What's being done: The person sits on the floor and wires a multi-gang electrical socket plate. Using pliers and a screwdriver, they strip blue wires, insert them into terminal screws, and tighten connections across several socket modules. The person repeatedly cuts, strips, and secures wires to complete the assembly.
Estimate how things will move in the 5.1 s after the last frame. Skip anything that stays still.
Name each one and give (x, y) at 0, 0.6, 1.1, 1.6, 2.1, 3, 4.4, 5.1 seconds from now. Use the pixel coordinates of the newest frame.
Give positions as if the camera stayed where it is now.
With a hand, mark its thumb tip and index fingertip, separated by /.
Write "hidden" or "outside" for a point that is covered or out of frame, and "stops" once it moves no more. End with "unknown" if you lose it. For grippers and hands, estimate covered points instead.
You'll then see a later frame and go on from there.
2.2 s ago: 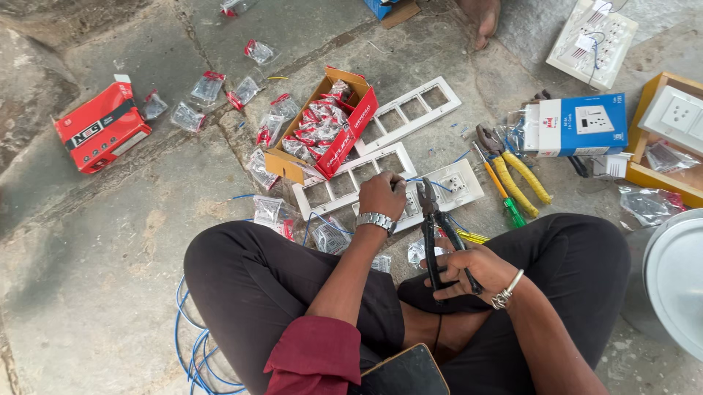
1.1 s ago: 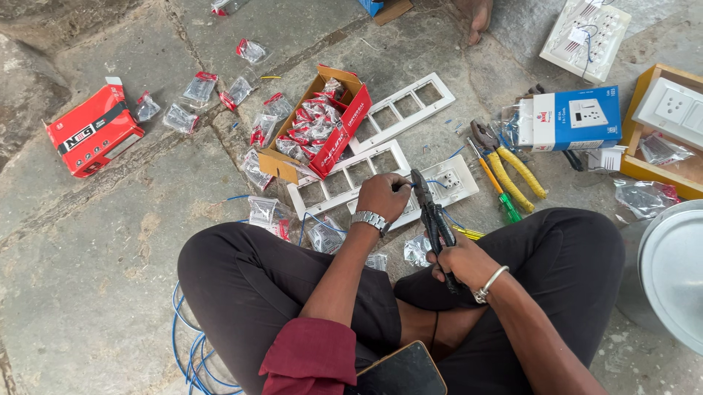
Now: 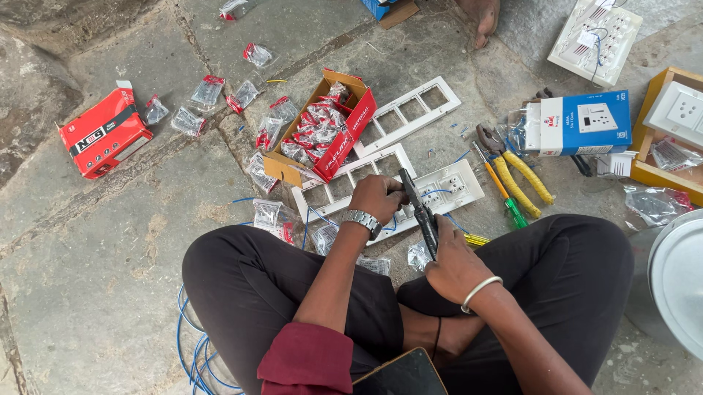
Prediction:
black-handled pliers: (423, 213) (423, 182) (461, 166) (494, 177) (435, 191) (427, 187) (511, 173) (468, 159)
long blue wire: (198, 353) (198, 353) (350, 234) (332, 216) (329, 215) (328, 218) (233, 208) (233, 208)
left hand: (401, 195)/(406, 194) (443, 201)/(403, 185) (445, 192)/(412, 208) (403, 162)/(404, 169) (412, 174)/(410, 174) (451, 212)/(409, 193) (420, 201)/(431, 185) (438, 167)/(444, 167)
right hand: (430, 263)/(445, 214) (441, 198)/(436, 179) (465, 183)/(467, 178) (481, 194)/(471, 180) (439, 218)/(442, 212) (438, 209)/(442, 197) (502, 180)/(495, 170) (491, 193)/(486, 163)

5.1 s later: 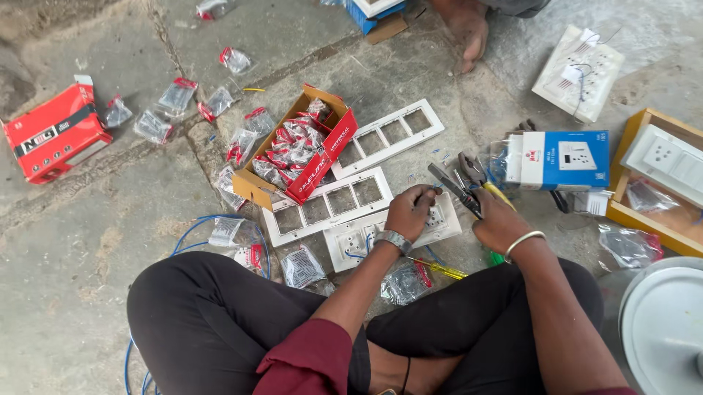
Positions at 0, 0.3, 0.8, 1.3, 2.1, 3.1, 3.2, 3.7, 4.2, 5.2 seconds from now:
black-handled pliers: (465, 195) (461, 197) (459, 201) (458, 202) (473, 189) (499, 186) stops
left hand: (429, 193)/(435, 192) (429, 193)/(436, 193) (430, 193)/(434, 196) (437, 196)/(434, 200) (456, 208)/(436, 218) (297, 228)/(299, 217) (279, 243)/(275, 233) (190, 200)/(184, 196) (267, 254)/(264, 248) (281, 222)/(271, 217)
right hand: (481, 223)/(477, 191) (480, 222)/(475, 187) (482, 228)/(476, 191) (481, 224)/(476, 198) (481, 194)/(494, 185) (421, 210)/(420, 194) (421, 206)/(419, 197) (432, 199)/(435, 195) (434, 189)/(434, 186) (444, 197)/(447, 189)

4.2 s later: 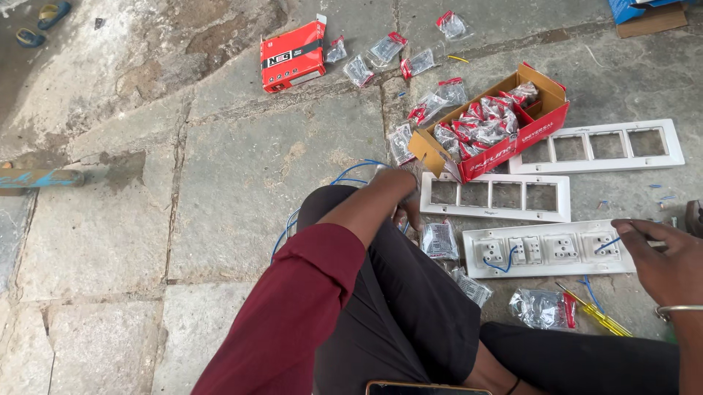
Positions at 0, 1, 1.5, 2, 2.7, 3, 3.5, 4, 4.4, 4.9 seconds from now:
long blue wire: (354, 168) (354, 168) (385, 96) (425, 72) (554, 269) (564, 263) (523, 289) (473, 255) (360, 167) (434, 252)
short blue wire: (607, 244) (618, 253) (616, 257) (613, 254) hidden hidden hidden (568, 227) hidden hidden
left hand: (400, 218)/(399, 213) (424, 197)/(417, 188) (410, 102)/(417, 100) (461, 147)/(475, 131) (459, 277)/(463, 273) (451, 282)/(459, 271) (534, 187)/(550, 181) (507, 169)/(508, 171) (582, 226)/(589, 220) (616, 243)/(623, 240)
right hand: (622, 229)/(622, 227) (633, 244)/(641, 236) (631, 242)/(646, 239) (634, 242)/(636, 237) (612, 219)/(586, 207) (620, 227)/(601, 214) (561, 235)/(546, 225) (599, 214)/(608, 204) (600, 238)/(606, 229) (624, 236)/(631, 229)

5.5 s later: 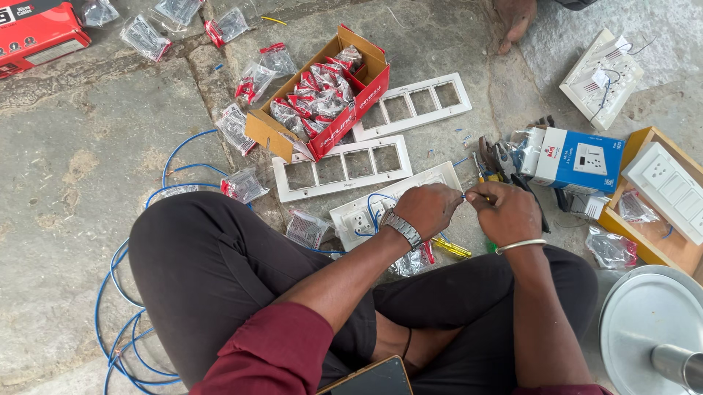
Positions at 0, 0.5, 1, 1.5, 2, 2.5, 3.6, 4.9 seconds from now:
long blue wire: (324, 251) (202, 171) (206, 171) (207, 171) (205, 169) (204, 167) (208, 169) (390, 256)
left hand: (457, 202)/(455, 202) (446, 205)/(451, 198) (447, 207)/(454, 201) (449, 204)/(455, 199) (450, 208)/(459, 202) (446, 202)/(454, 199) (444, 184)/(438, 184) (404, 218)/(393, 180)
right hand: (470, 198)/(475, 194) (470, 212)/(475, 177) (466, 210)/(473, 205) (467, 213)/(479, 189) (468, 207)/(467, 209) (467, 209)/(473, 205) (463, 201)/(459, 190) (444, 250)/(446, 237)

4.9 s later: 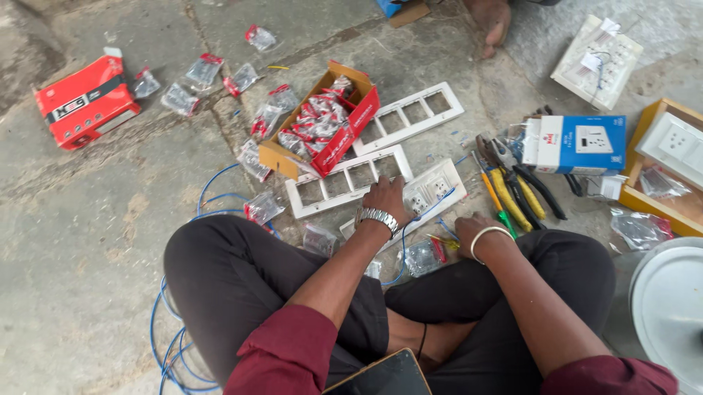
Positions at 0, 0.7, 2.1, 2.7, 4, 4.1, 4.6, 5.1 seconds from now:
yellow screwdriver: (450, 242) (458, 210) (441, 207) (432, 212) (429, 209) (433, 211) (436, 213) (447, 187)
long blue wire: (402, 258) (402, 258) (402, 258) (402, 258) (402, 258) (402, 258) (402, 258) (401, 277)
left hand: (415, 217)/(400, 184) (416, 212)/(393, 183) (416, 213)/(392, 184) (415, 209)/(393, 180) (411, 206)/(393, 180) (408, 207)/(394, 181) (406, 204)/(393, 179) (421, 207)/(399, 188)
right hand: (461, 244)/(463, 231) (457, 210)/(464, 203) (441, 214)/(445, 203) (439, 211)/(449, 226) (433, 210)/(440, 208) (431, 219)/(446, 201) (447, 222)/(448, 210) (429, 189)/(438, 187)

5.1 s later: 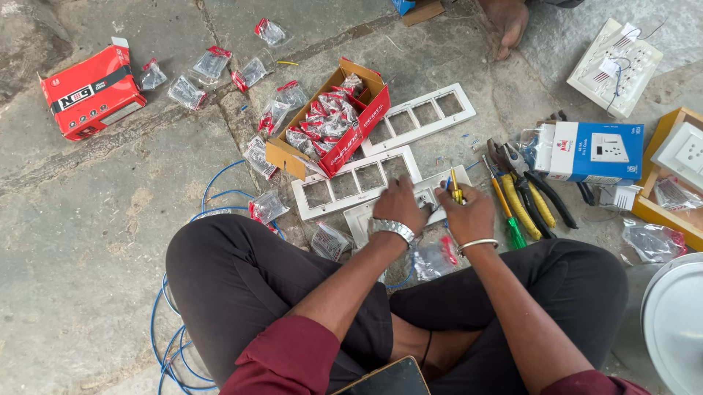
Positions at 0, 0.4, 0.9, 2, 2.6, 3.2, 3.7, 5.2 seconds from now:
white multi-gang socket plate: (412, 206) (417, 214) (417, 214) (417, 214) (428, 208) (429, 205) (432, 205) (426, 203)
yellow screwdriver: (456, 190) (444, 189) (442, 188) (446, 194) (459, 192) (461, 207) (459, 209) (459, 198)
long blue wire: (406, 280) (429, 262) (438, 256) (444, 262) (455, 263) (424, 280) (420, 284) (432, 278)
left hand: (429, 209)/(407, 189) (424, 184)/(424, 177) (428, 189)/(425, 200) (423, 205)/(415, 214) (430, 235)/(428, 182) (429, 235)/(427, 183) (432, 234)/(428, 184) (444, 216)/(441, 205)
right hand: (438, 191)/(447, 189) (430, 197)/(439, 193) (433, 195)/(439, 188) (435, 205)/(438, 202) (447, 204)/(454, 201) (453, 214)/(462, 211) (452, 214)/(459, 212) (445, 212)/(462, 198)

